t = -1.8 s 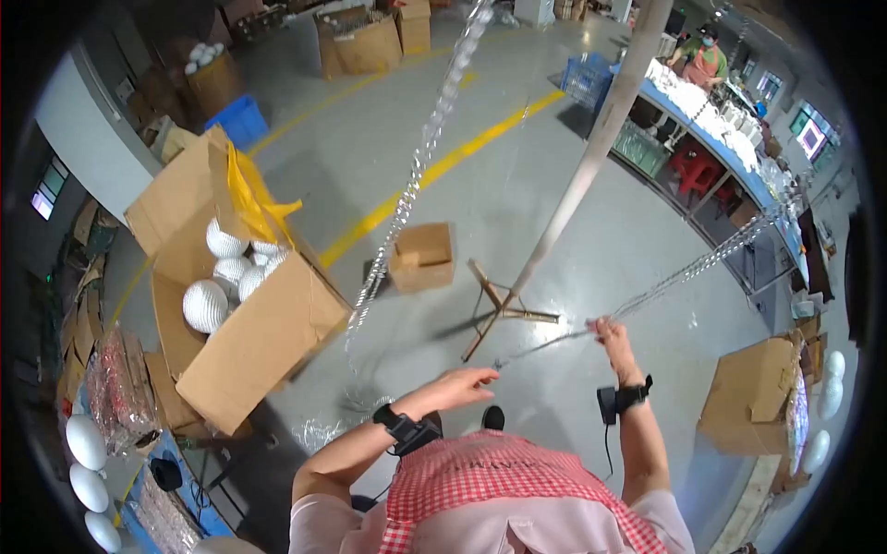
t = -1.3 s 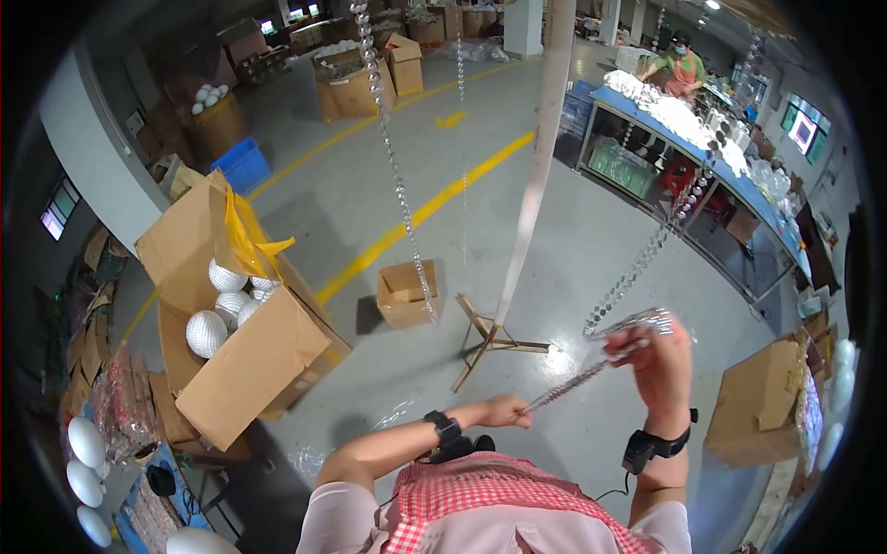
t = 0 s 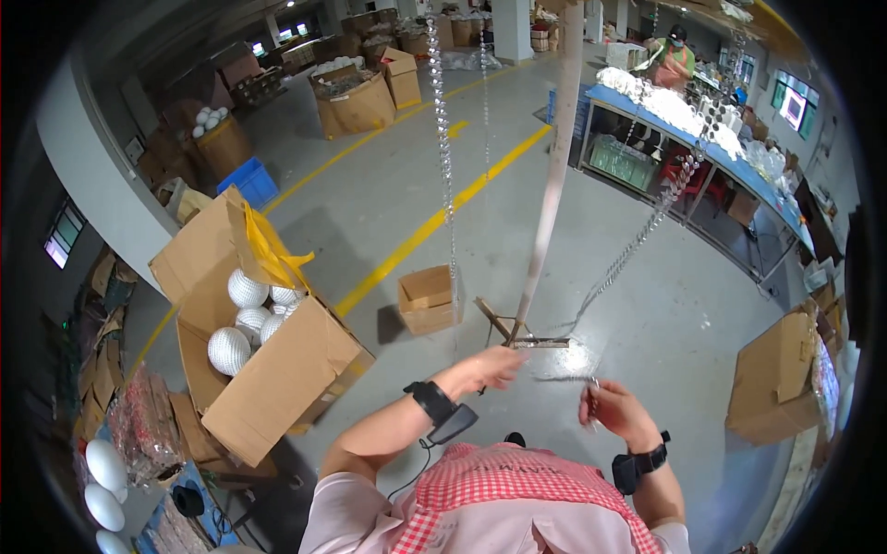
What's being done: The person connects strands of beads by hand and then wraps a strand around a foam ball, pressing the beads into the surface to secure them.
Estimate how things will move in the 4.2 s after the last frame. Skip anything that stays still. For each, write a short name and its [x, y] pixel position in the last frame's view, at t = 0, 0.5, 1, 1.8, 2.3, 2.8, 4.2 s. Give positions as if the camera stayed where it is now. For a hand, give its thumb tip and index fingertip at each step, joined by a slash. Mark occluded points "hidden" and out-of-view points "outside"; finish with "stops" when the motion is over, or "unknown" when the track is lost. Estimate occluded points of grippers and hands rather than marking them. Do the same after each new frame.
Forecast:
silver bead strand: [585, 381] [573, 376] [561, 354] [530, 368] [532, 376] [533, 379] [544, 393]
left hand: [524, 342]/[526, 353] [554, 413]/[563, 400] [543, 382]/[544, 391] [526, 355]/[538, 353] [528, 361]/[534, 369] [521, 364]/[527, 374] [514, 389]/[517, 393]
right hand: [594, 394]/[585, 403] [584, 351]/[568, 353] [579, 339]/[561, 336] [539, 378]/[534, 370] [540, 374]/[543, 371] [560, 361]/[558, 365] [580, 347]/[576, 356]

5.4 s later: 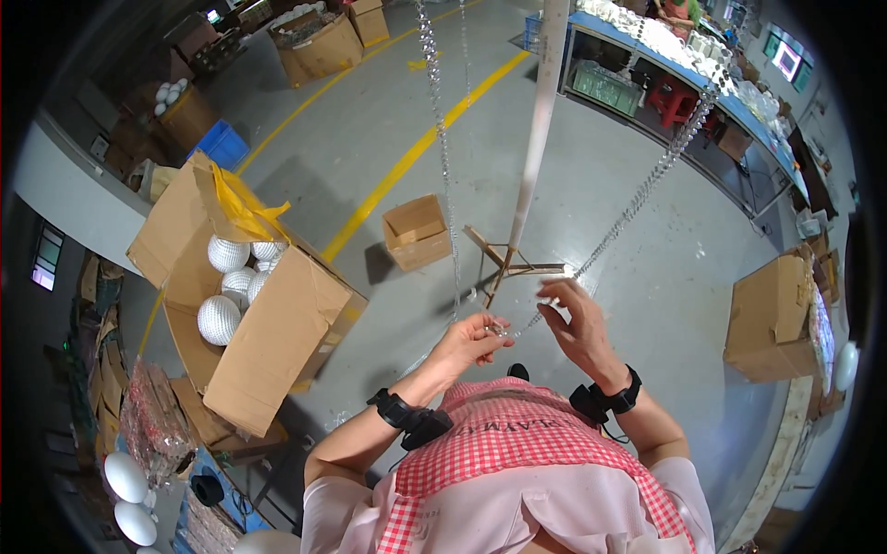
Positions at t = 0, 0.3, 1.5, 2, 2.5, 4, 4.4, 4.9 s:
silver bead strand: [527, 325] [512, 334] [506, 328] [507, 323] [498, 321] [464, 336] [491, 306] [500, 267]
left hand: [504, 340]/[509, 327] [510, 343]/[510, 324] [507, 338]/[506, 312] [505, 331]/[505, 317] [489, 318]/[492, 315] [419, 368]/[426, 370] [432, 381]/[439, 384] [445, 391]/[448, 394]
right hand: [541, 304]/[543, 286] [516, 338]/[513, 337] [514, 322]/[515, 330] [512, 322]/[515, 326] [510, 324]/[513, 329] [474, 207]/[474, 210] [430, 196]/[432, 198] [435, 216]/[437, 217]

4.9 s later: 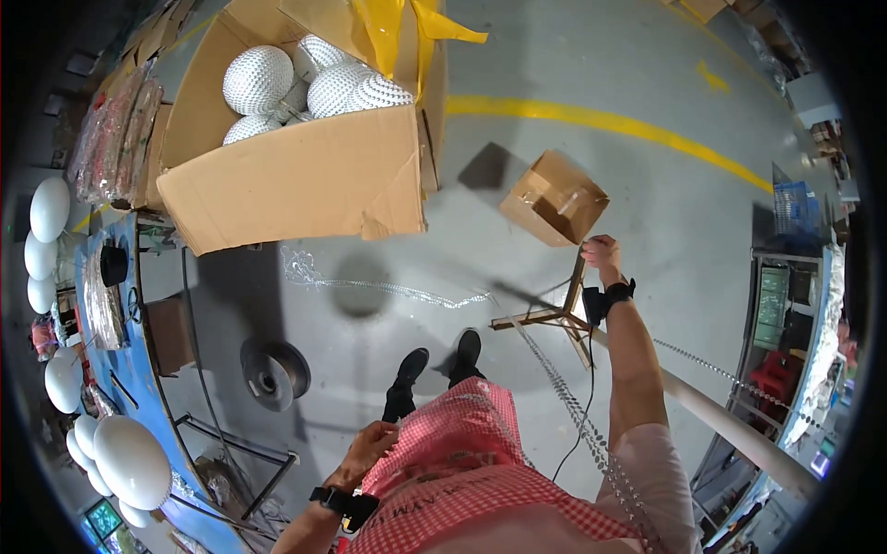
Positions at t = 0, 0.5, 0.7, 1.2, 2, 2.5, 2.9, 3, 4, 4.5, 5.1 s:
silver bead strand: [568, 402] [606, 420] [580, 498] outside hidden hidden hidden hidden hidden hidden hidden
left hand: [395, 437]/[395, 430] [396, 430]/[398, 412] [398, 438]/[405, 418] outside unknown
right hand: [590, 239]/[590, 238] [585, 335]/[583, 330] [591, 412]/[595, 404] unknown

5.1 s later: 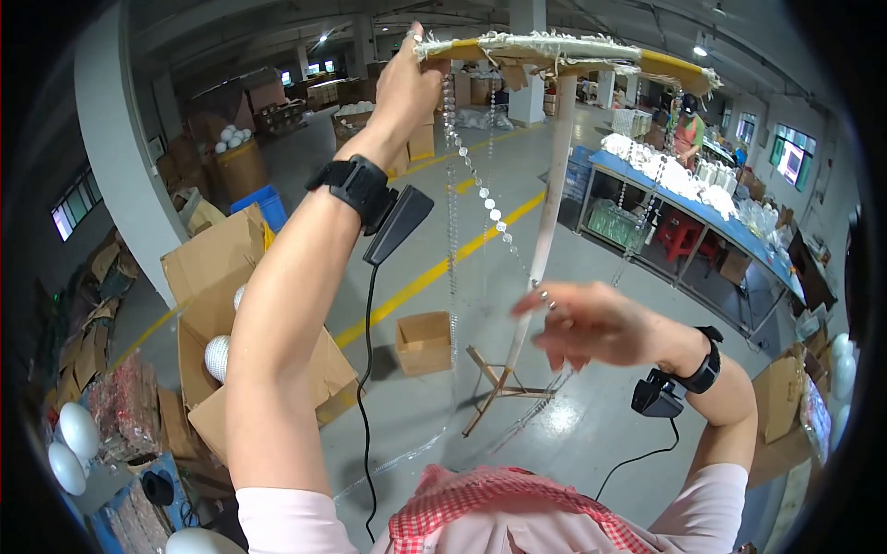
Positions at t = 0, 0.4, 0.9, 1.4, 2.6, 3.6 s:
silver bead strand: [485, 194] [512, 128] [517, 120] [492, 310] [362, 441] [331, 487]
left hand: [442, 70]/[426, 42] [463, 76]/[455, 55] [427, 97]/[383, 67] [275, 120]/[240, 92] [372, 522]/[373, 525] outside
right hand: [540, 327]/[523, 316] [637, 97]/[641, 55] [684, 119]/[686, 86] [604, 384]/[598, 383] [343, 342]/[339, 362] [289, 356]/[292, 361]

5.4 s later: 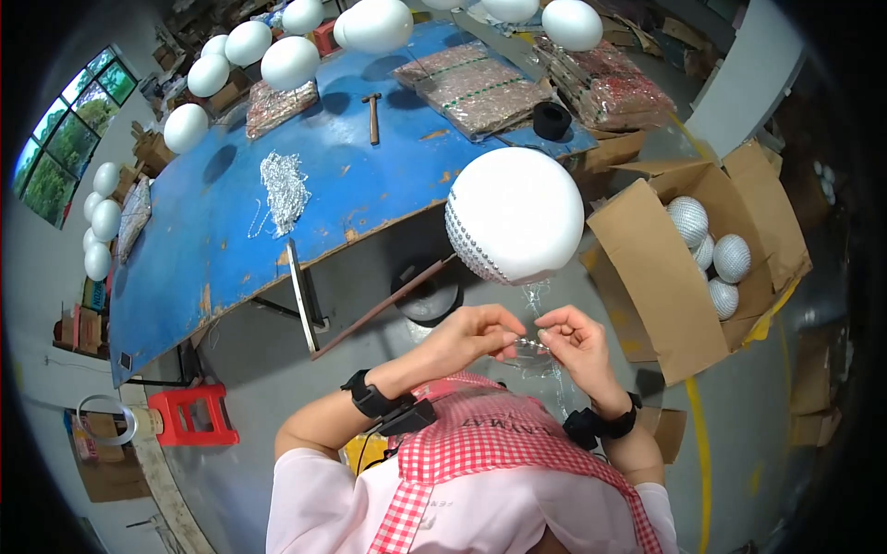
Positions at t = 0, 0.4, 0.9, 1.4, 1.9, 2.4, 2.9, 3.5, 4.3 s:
silver bead strand: [529, 346] [486, 307] [482, 255] [487, 257] [490, 264] [495, 266] [497, 264] [502, 269] [524, 297]
left hand: [517, 340]/[525, 343] [466, 295]/[475, 293] [470, 244]/[476, 232] [476, 240]/[458, 186] [486, 256]/[463, 188] unknown
right hand: [539, 344]/[532, 324] [500, 322]/[498, 319] [486, 269]/[486, 269] [494, 260]/[495, 260] [495, 265]/[498, 266] [502, 268]/[506, 272] [502, 268]/[508, 273] [508, 281]/[514, 282] [538, 330]/[535, 340]

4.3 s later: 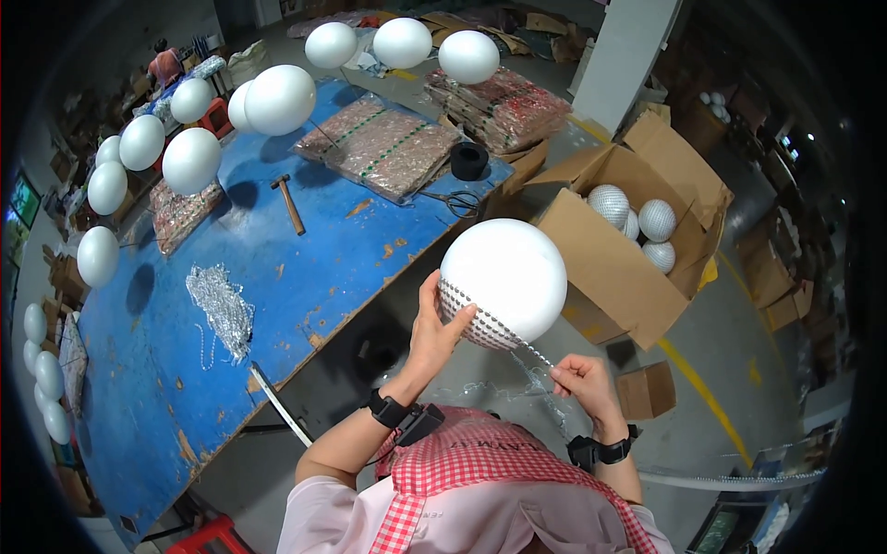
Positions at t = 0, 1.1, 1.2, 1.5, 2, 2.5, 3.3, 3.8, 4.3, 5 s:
silver bead strand: [532, 350] [527, 342] [527, 342] [531, 348] [532, 357] [533, 361] [535, 365] [530, 359] [518, 367] [528, 359]
left hand: [474, 309]/[440, 274] [470, 311]/[434, 283] [468, 310]/[435, 282] [478, 322]/[436, 283] [473, 316]/[435, 282] [470, 317]/[433, 285] [470, 317]/[438, 284] [451, 301]/[430, 279] [469, 309]/[439, 283] [440, 293]/[426, 281]
right hand: [553, 371]/[553, 380] [542, 357]/[541, 363] [542, 357]/[541, 362] [545, 364]/[543, 367] [544, 371]/[542, 377] [548, 374]/[546, 378] [555, 395]/[556, 399] [549, 368]/[544, 374] [547, 414]/[545, 411] [555, 355]/[545, 359]

